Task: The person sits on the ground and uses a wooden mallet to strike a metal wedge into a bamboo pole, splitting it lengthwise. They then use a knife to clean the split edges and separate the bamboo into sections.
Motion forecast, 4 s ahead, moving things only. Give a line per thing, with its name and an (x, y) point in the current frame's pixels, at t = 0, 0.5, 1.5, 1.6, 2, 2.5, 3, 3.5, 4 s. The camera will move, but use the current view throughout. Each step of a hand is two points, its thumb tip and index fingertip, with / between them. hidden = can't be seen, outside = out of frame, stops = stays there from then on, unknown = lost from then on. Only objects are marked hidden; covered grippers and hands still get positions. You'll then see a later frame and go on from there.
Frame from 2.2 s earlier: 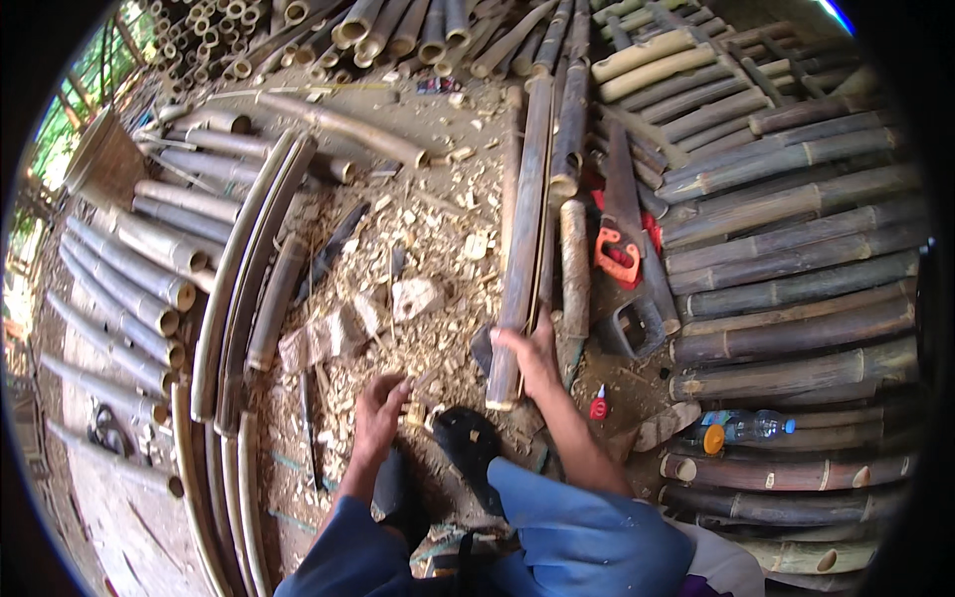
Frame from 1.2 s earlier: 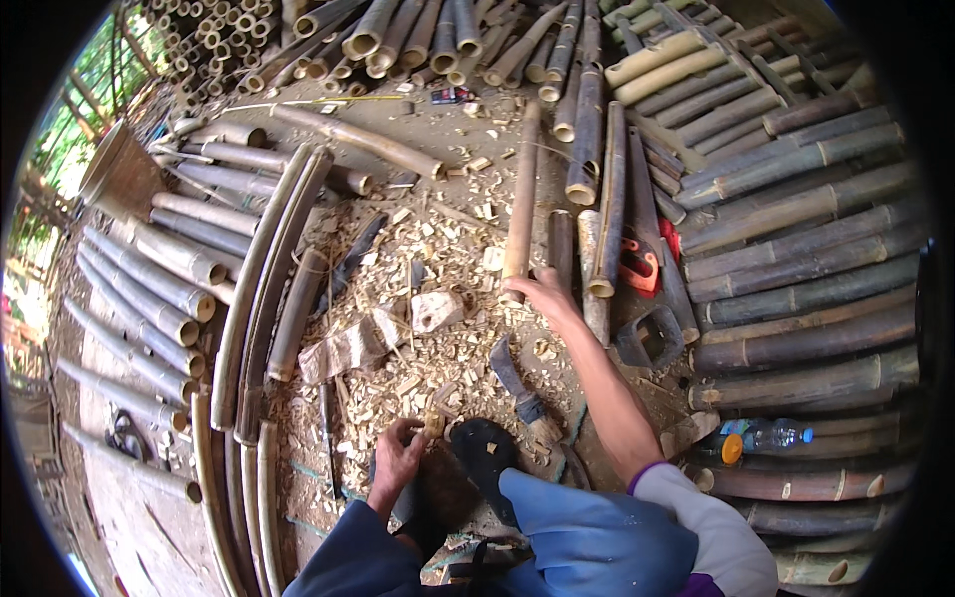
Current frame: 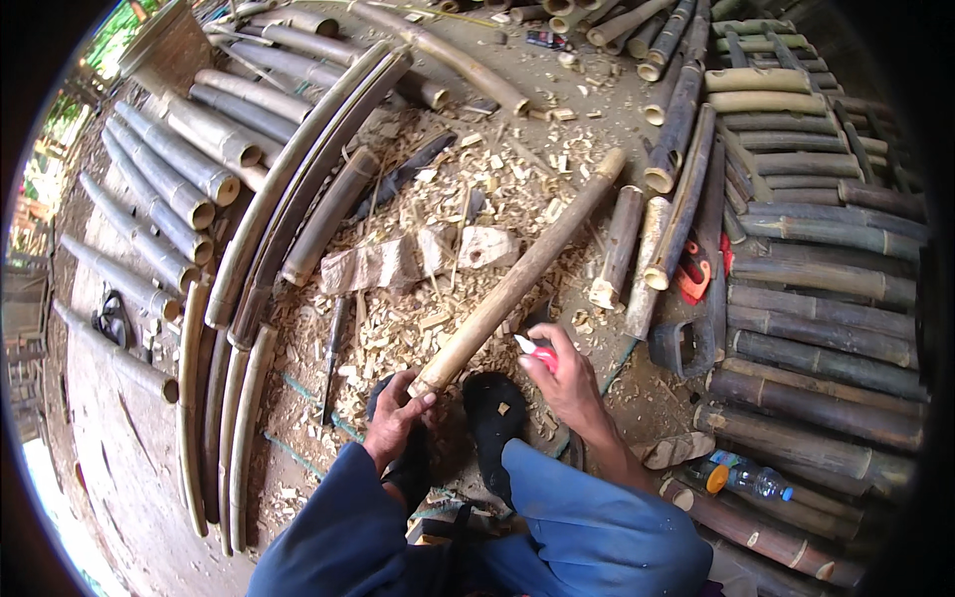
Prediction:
tan bamboo pole: (522, 273) (469, 290) (457, 300) (457, 301) (455, 305) (455, 307) (454, 309) (451, 308) (527, 284)
small red glue bottle: (540, 355) (415, 329) (408, 338) (410, 335) (417, 331) (418, 339) (414, 346) (416, 341) (624, 384)
right hand: (527, 354)/(537, 341) (420, 335)/(426, 327) (415, 343)/(431, 339) (416, 342)/(430, 337) (423, 334)/(437, 332) (423, 347)/(435, 341) (420, 355)/(433, 347) (419, 349)/(433, 344) (616, 380)/(629, 382)

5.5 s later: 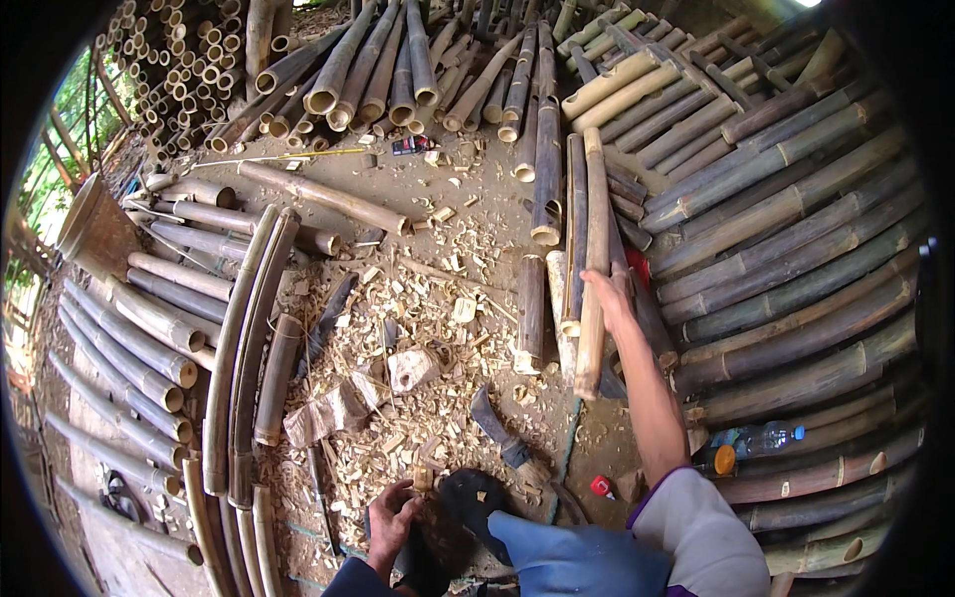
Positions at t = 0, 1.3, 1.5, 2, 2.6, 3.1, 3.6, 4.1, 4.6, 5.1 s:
dark slotted bamboo pole: (576, 231) (576, 231) (576, 231) (576, 231) (497, 163) (528, 123) (515, 89) stops
tan bamboo pole: (597, 257) (560, 235) (570, 228) (510, 183) (429, 162) (429, 162) (436, 162) (462, 144) (480, 97) (480, 97)
long pale bamboo pole: (230, 343) (230, 343) (230, 343) (230, 343) (230, 343) (230, 343) (230, 343) (230, 343) (238, 332) (239, 318)
left hand: (419, 500)/(411, 483) (417, 493)/(417, 483) (418, 493)/(418, 484) (414, 494)/(413, 487) (411, 493)/(413, 490) (416, 491)/(418, 487) (408, 493)/(411, 488) (410, 494)/(412, 486) (259, 431)/(219, 394) (253, 417)/(206, 377)
right hand: (580, 273)/(599, 263) (546, 288)/(599, 251) (563, 269)/(601, 247) (505, 228)/(536, 202) (474, 239)/(495, 234) (530, 177)/(527, 180) (394, 238)/(420, 251) (446, 186)/(454, 183) (412, 270)/(409, 262) (361, 447)/(353, 438)

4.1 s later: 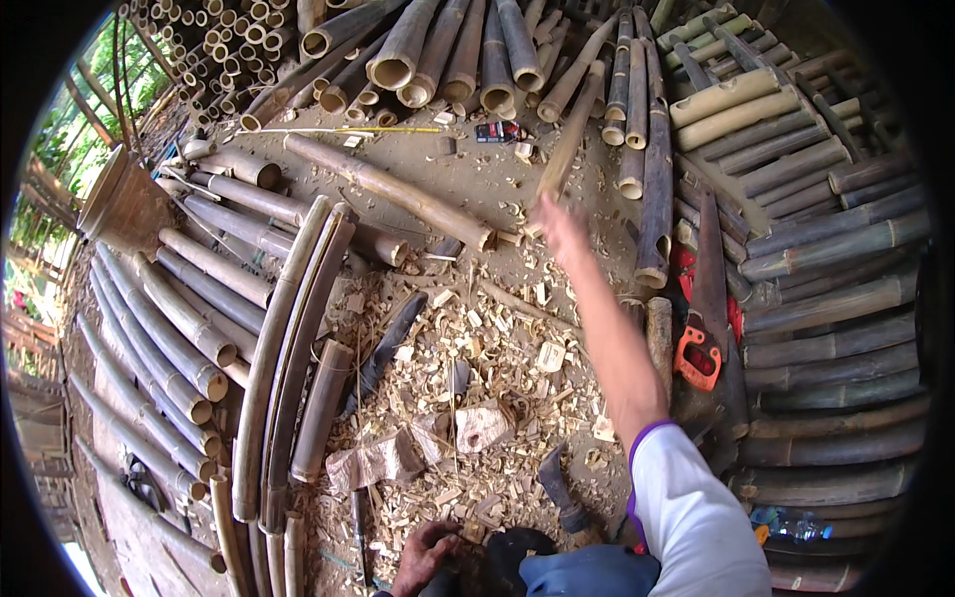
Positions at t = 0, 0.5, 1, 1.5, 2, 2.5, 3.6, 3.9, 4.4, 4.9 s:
tan bamboo pole: (567, 146) (587, 87) stops
long pale bamboo pole: (264, 352) (273, 347) (276, 326) (386, 339) (592, 251) (624, 139) (667, 57) stops
long dark bamboo pole: (293, 361) (293, 361) (293, 361) (293, 361) (293, 361) (313, 331) (579, 264) (621, 180) (631, 115) (640, 82)
left hand: (453, 538)/(455, 528) (296, 467)/(250, 432) (289, 442)/(236, 393) (371, 492)/(341, 458) (429, 429)/(392, 369) (301, 438)/(267, 416) (466, 439)/(425, 377) (478, 517)/(474, 500) (475, 555)/(475, 542) (430, 557)/(435, 526)
right hand: (541, 195)/(549, 190) (494, 305)/(490, 290) (411, 503)/(401, 486) (400, 586)/(379, 533) (505, 418)/(517, 387) (575, 211)/(592, 217) (498, 424)/(509, 385) (581, 262)/(586, 256) (655, 135)/(667, 150) (450, 473)/(446, 463)

